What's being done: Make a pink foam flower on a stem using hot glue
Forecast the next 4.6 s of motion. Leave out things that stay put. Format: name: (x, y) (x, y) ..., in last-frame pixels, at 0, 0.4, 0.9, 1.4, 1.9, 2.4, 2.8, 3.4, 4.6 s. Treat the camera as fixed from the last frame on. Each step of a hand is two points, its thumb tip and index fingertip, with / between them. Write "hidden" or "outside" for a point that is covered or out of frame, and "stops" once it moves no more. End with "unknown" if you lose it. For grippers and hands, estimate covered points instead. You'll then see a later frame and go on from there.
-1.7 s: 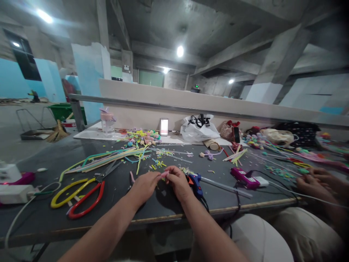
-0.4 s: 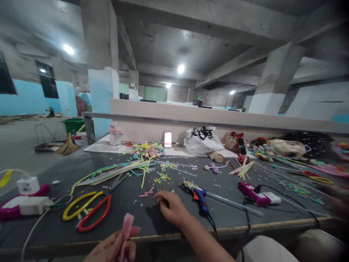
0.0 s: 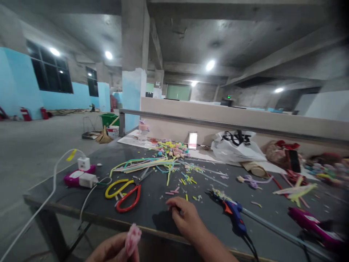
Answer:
pink foam flower on a stem: hidden hidden (127, 220) (135, 219) (152, 221) (167, 227) (171, 238) (172, 239) (167, 235)
scissors with red and yellow handles: (132, 187) (132, 185) (144, 194) (151, 194) (182, 197) (193, 215) (189, 214) (189, 217) (195, 227)
right hand: (175, 209)/(165, 206) (122, 204)/(119, 197) (143, 208)/(151, 198) (156, 204)/(153, 188) (174, 212)/(171, 187) (182, 227)/(181, 199) (177, 227)/(178, 200) (177, 228)/(177, 203) (185, 239)/(182, 211)

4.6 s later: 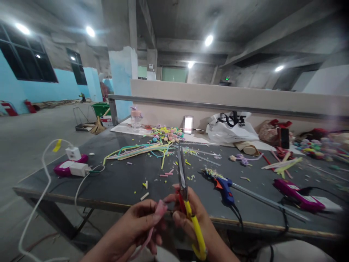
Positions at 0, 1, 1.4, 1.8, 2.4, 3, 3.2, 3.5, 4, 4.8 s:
pink foam flower on a stem: (159, 212) (148, 190) (153, 194) (154, 195) (149, 196) (151, 200) (157, 207) (168, 218) (161, 210) (151, 195)
scissors with red and yellow handles: (186, 203) (174, 211) (173, 212) (173, 214) (180, 211) (177, 214) (183, 207) (182, 210) (186, 212) (174, 215)
left hand: (164, 210)/(164, 215) (152, 193)/(150, 190) (156, 199)/(155, 193) (156, 200)/(155, 197) (151, 196)/(153, 192) (154, 193)/(153, 191) (160, 200)/(153, 197) (169, 215)/(162, 214) (168, 208)/(160, 209) (153, 197)/(150, 195)
right hand: (175, 214)/(174, 190) (173, 234)/(168, 200) (174, 239)/(167, 203) (174, 239)/(168, 206) (175, 228)/(173, 197) (173, 232)/(172, 201) (174, 222)/(175, 196) (166, 218)/(169, 196) (175, 220)/(174, 198) (172, 235)/(169, 201)

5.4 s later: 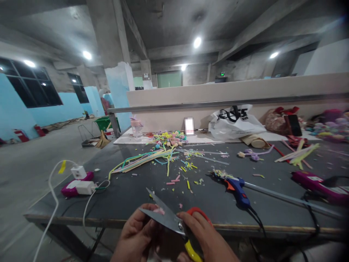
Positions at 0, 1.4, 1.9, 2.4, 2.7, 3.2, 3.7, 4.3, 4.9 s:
pink foam flower on a stem: (159, 213) (154, 209) (158, 209) (154, 217) (155, 214) (155, 213) (154, 218) (151, 217) (151, 224)
scissors with red and yellow handles: (184, 231) (183, 227) (183, 227) (183, 230) (189, 224) (184, 228) (184, 230) (183, 232) (183, 235)
left hand: (162, 218)/(158, 213) (161, 211)/(157, 204) (162, 217)/(157, 209) (162, 216)/(159, 213) (161, 213)/(158, 212) (161, 214)/(157, 209) (162, 219)/(156, 214) (152, 212)/(153, 204) (156, 218)/(153, 205)
right hand: (181, 257)/(174, 215) (183, 251)/(175, 212) (181, 254)/(174, 216) (186, 251)/(177, 219) (184, 243)/(178, 209) (184, 249)/(176, 214) (187, 250)/(177, 219) unknown

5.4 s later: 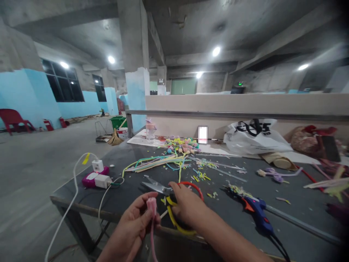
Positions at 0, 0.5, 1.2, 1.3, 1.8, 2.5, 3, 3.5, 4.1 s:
pink foam flower on a stem: (152, 209) (157, 203) (213, 229) (214, 232) (206, 232) (198, 208) (200, 217) (197, 216) (196, 222)
scissors with red and yellow handles: (171, 196) (157, 187) stops
left hand: (158, 206)/(157, 194) (162, 205)/(158, 197) (204, 227)/(200, 227) (215, 242)/(207, 234) (205, 232)/(203, 230) (204, 207)/(200, 211) (206, 219)/(205, 224) (204, 217)/(201, 229) (201, 219)/(201, 237)
right hand: (178, 208)/(170, 185) (159, 187)/(157, 180) (216, 238)/(211, 225) (215, 237)/(213, 227) (207, 236)/(204, 231) (221, 221)/(213, 207) (218, 229)/(206, 210) (215, 230)/(203, 210) (203, 230)/(206, 238)

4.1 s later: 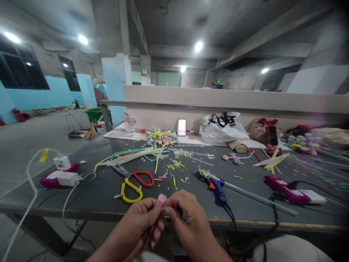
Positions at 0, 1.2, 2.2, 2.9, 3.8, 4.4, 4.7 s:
pink foam flower on a stem: (161, 202) (159, 204) (163, 214) (159, 213) (161, 215) (162, 222) (163, 217)
left hand: (165, 198)/(165, 214) (163, 207)/(160, 216) (163, 210)/(162, 228) (161, 211)/(159, 225) (163, 212)/(160, 228) (163, 218)/(161, 235) (164, 216)/(164, 232)
right hand: (167, 208)/(168, 214) (176, 216)/(161, 198) (173, 215)/(170, 227) (178, 219)/(165, 209) (173, 221)/(167, 221) (174, 221)/(170, 232) (174, 219)/(171, 230)

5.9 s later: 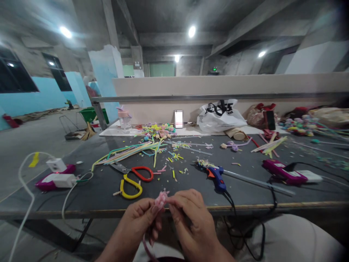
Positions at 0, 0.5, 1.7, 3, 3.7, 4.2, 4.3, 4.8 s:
left hand: (163, 201)/(162, 215) (162, 202)/(161, 215) (161, 203)/(159, 216) (161, 204)/(159, 218) (160, 205)/(158, 219) (160, 204)/(160, 219) (159, 205)/(162, 218) (168, 210)/(166, 212)
right hand: (175, 207)/(166, 206) (170, 204)/(169, 209) (168, 206)/(166, 213) (168, 206)/(166, 211) (166, 207)/(165, 214) (171, 203)/(166, 206) (174, 203)/(168, 204) (172, 204)/(170, 207)

